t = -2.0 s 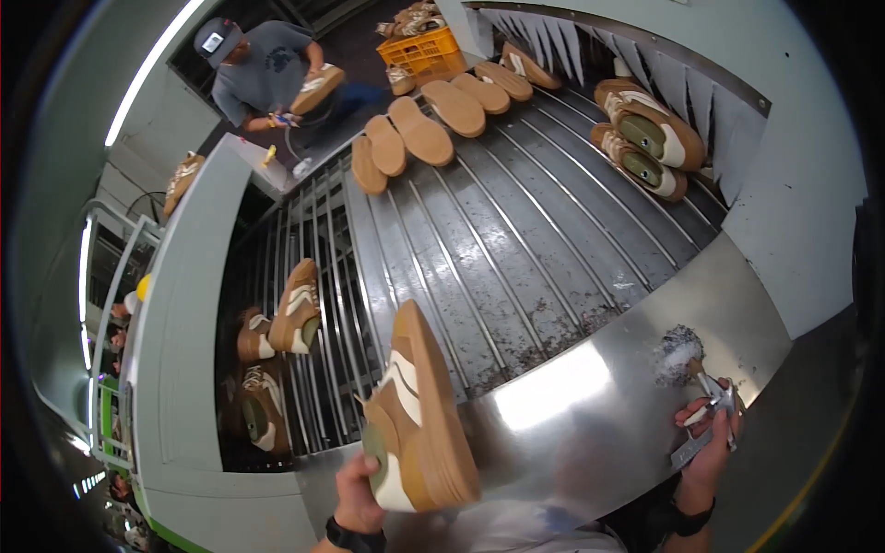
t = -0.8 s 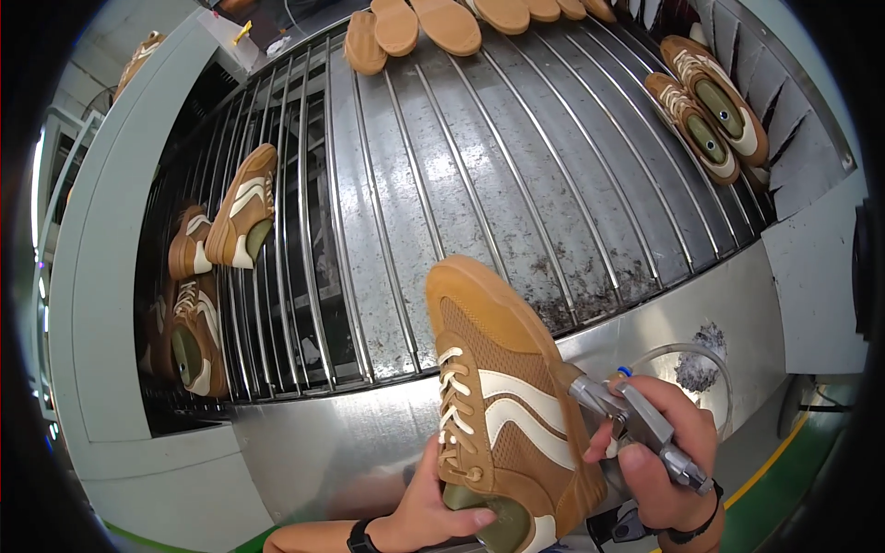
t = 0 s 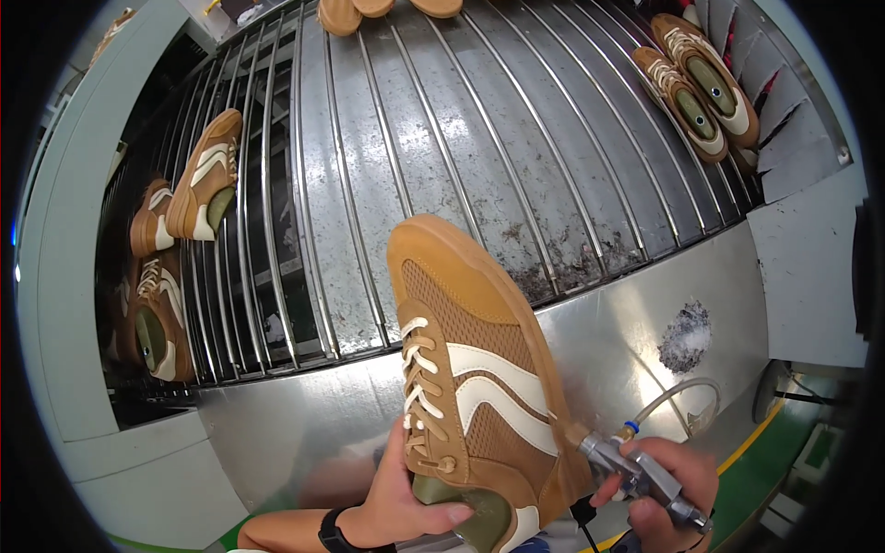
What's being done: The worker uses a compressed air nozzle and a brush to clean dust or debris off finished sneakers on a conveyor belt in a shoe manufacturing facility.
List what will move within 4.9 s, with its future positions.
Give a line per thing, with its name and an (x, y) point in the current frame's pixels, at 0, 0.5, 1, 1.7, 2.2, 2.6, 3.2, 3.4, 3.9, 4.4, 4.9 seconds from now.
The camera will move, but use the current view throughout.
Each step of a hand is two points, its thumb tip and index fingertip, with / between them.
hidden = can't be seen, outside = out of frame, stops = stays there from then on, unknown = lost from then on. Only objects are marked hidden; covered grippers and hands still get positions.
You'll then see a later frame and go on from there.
metal air nozzle with brush tip: (636, 471) (670, 503) (731, 399) (629, 462) (608, 471) (628, 503) (657, 531) (671, 535) (734, 392) (693, 348) (663, 345)
brown sneaker with white stripes: (477, 387) (488, 387) (487, 455) (476, 434) (470, 433) (470, 433) (476, 438) (481, 444) (532, 446) (531, 433) (525, 431)
left hand: (470, 511)/(429, 404) (463, 496)/(428, 403) (448, 510)/(488, 485) (467, 507)/(482, 488) (471, 509)/(484, 489) (476, 505)/(487, 487) (461, 514)/(483, 491) (470, 511)/(490, 494) (430, 536)/(441, 472) (410, 536)/(436, 464) (421, 546)/(437, 473)
right hand: (631, 515)/(625, 439) (661, 531)/(658, 468) (742, 412)/(731, 380) (631, 495)/(601, 435) (601, 504)/(588, 442) (624, 529)/(613, 476) outside/(643, 510) outside/(658, 514) (733, 404)/(729, 369) (694, 365)/(659, 345) (656, 365)/(619, 348)

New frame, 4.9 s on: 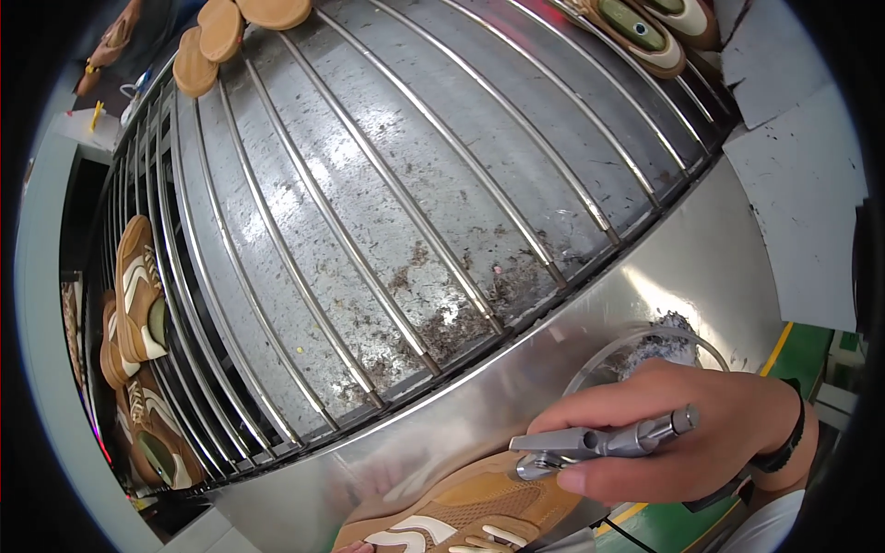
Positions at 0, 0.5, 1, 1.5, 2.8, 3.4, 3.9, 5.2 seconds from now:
metal air nozzle with brush tip: (597, 444) (658, 501) (627, 539) (688, 422) (706, 428) (602, 531) outside (674, 445)
brown sneaker with white stripes: (456, 514) (474, 517) (462, 514) (489, 214) (603, 29) stops
brown sneaker with white stripes: (140, 290) (140, 290) (140, 290) (140, 290) (199, 412) (402, 528) (399, 532) (367, 502)
left hand: outside outside outside/(372, 541) (474, 333)/(476, 263) (197, 486)/(180, 400) outside/(404, 540) outside/(416, 543) (339, 552)/(330, 508)
right hand: (574, 488)/(534, 448) (656, 524)/(645, 483) outside/(625, 522) (690, 453)/(688, 398) (719, 449)/(716, 393) outside/(587, 507) outside/(491, 534) (656, 467)/(673, 410)

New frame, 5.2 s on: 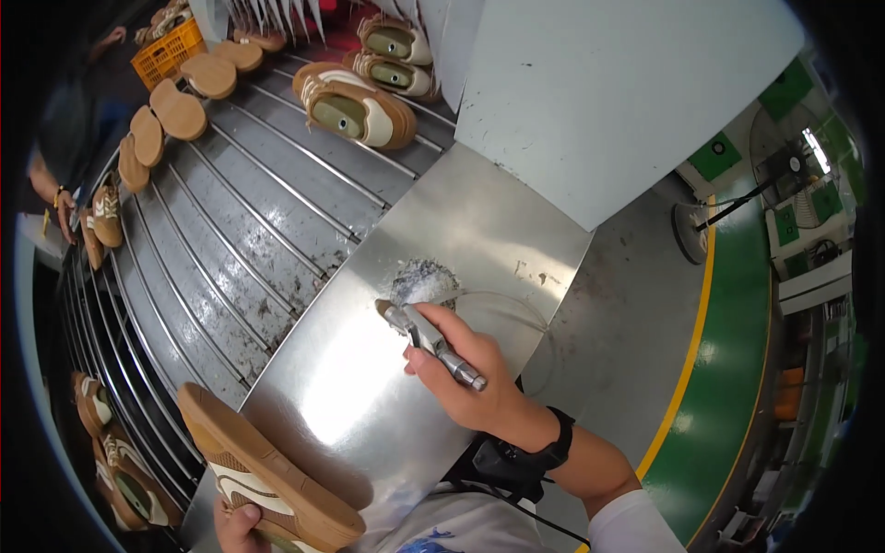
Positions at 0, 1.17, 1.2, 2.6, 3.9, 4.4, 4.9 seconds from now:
metal air nozzle with brush tip: (429, 340) (255, 408) (252, 406) (329, 430) (487, 347) (375, 349) (443, 433)
brown sneaker with white stripes: (270, 477) (263, 443) (263, 443) (277, 446) (311, 453) (304, 448) (310, 445)
left hand: (249, 513)/(243, 484) (310, 503)/(319, 480) (312, 503)/(321, 479) (328, 495)/(331, 478) (302, 501)/(295, 458) stops
right hand: (415, 358)/(410, 314) (248, 430)/(247, 399) (245, 429)/(243, 397) (321, 453)/(295, 419) (478, 357)/(466, 324) (364, 362)/(348, 357) (440, 459)/(422, 424)

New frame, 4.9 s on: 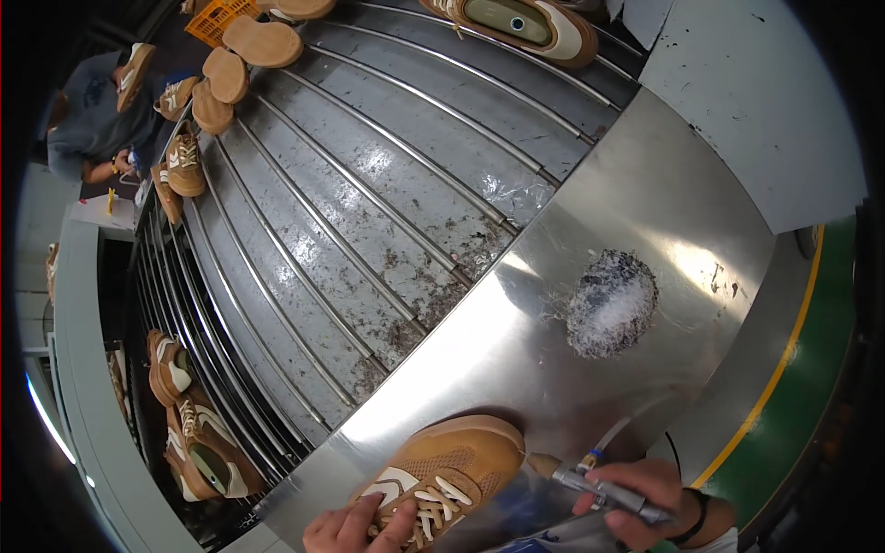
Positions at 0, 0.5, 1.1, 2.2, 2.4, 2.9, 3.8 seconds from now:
metal air nozzle with brush tip: (606, 489) (668, 410) (687, 363) (674, 365) (693, 365) (545, 473) (535, 513)
brown sneaker with white stripes: (436, 484) (382, 445) (435, 50) stops
brown sneaker with white stripes: (169, 366) (169, 366) (169, 366) (404, 471) (429, 470) (426, 465) (422, 463)
left hand: (415, 544)/(411, 502) (366, 463)/(345, 399) (269, 252)/(232, 233) outside/(333, 481) (428, 532)/(392, 443) (433, 542)/(439, 483) (436, 550)/(437, 485)
right hand: (595, 519)/(583, 475) (679, 449)/(658, 385) (710, 381)/(689, 328) (696, 380)/(678, 324) (699, 380)/(692, 332) (540, 507)/(515, 448) (529, 546)/(519, 477)

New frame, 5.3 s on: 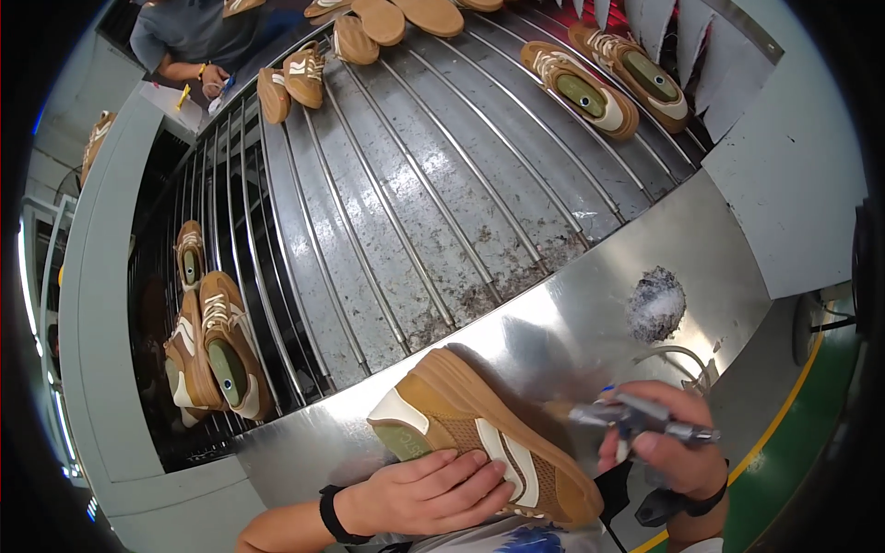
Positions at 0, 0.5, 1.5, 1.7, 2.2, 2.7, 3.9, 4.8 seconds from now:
metal air nozzle with brush tip: (636, 418) (584, 437) (661, 490) (694, 415) (667, 326) (567, 308) (686, 416) (696, 388)
brown sneaker with white stripes: (484, 442) (476, 437) (484, 436) (486, 441) (485, 424) (481, 424) (477, 418) (621, 53)
left hand: (476, 492)/(503, 485) (478, 496)/(505, 487) (491, 495)/(518, 487) (481, 489)/(508, 459) (430, 500)/(418, 427) (444, 504)/(432, 436) (434, 482)/(437, 414) (238, 362)/(203, 338)
right hand: (643, 435)/(618, 388) (574, 465)/(551, 421) (654, 513)/(640, 470) (698, 432)/(679, 391) (676, 332)/(645, 308) (548, 326)/(530, 326) (683, 439)/(677, 389) (705, 404)/(702, 361)

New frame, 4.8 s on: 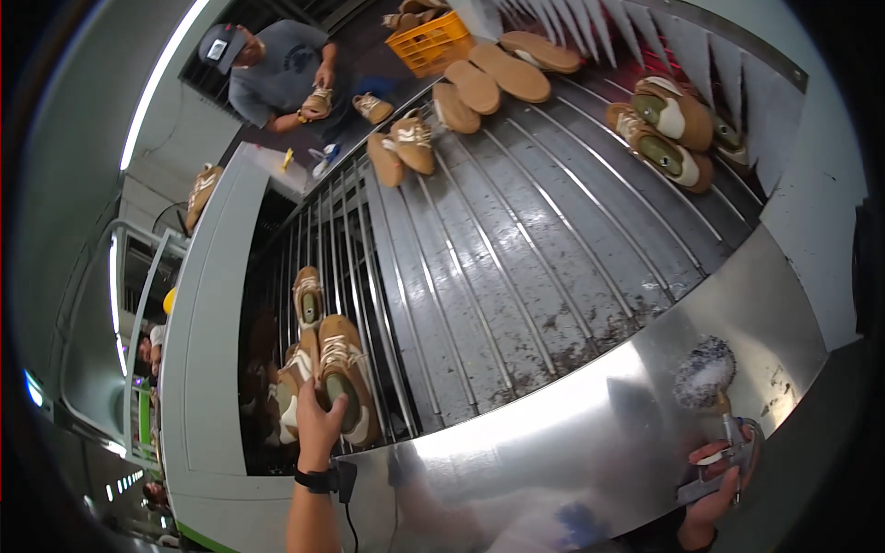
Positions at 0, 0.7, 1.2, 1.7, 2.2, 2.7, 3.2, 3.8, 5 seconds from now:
metal air nozzle with brush tip: (733, 449) (733, 441) (731, 434) (729, 421) (708, 447) (624, 490) (610, 504) (654, 524) (579, 475)
brown sneaker with white stripes: (295, 387) (306, 385) (324, 377) (325, 387) (543, 466) (549, 465) (538, 464) (534, 459) (516, 472)
left hand: (340, 399)/(311, 376) (303, 376)/(297, 368) (305, 355)/(306, 363) (315, 384)/(320, 376) (521, 502)/(513, 469) (531, 511)/(521, 457) (532, 511)/(520, 455) (524, 513)/(518, 461) (516, 515)/(523, 498)
right hand: (736, 466)/(744, 422) (743, 447)/(750, 407) (736, 446)/(737, 417) (745, 433)/(726, 414) (710, 462)/(713, 421) (611, 509)/(623, 460) (606, 522)/(614, 479) outside/(665, 500) (561, 498)/(562, 461)

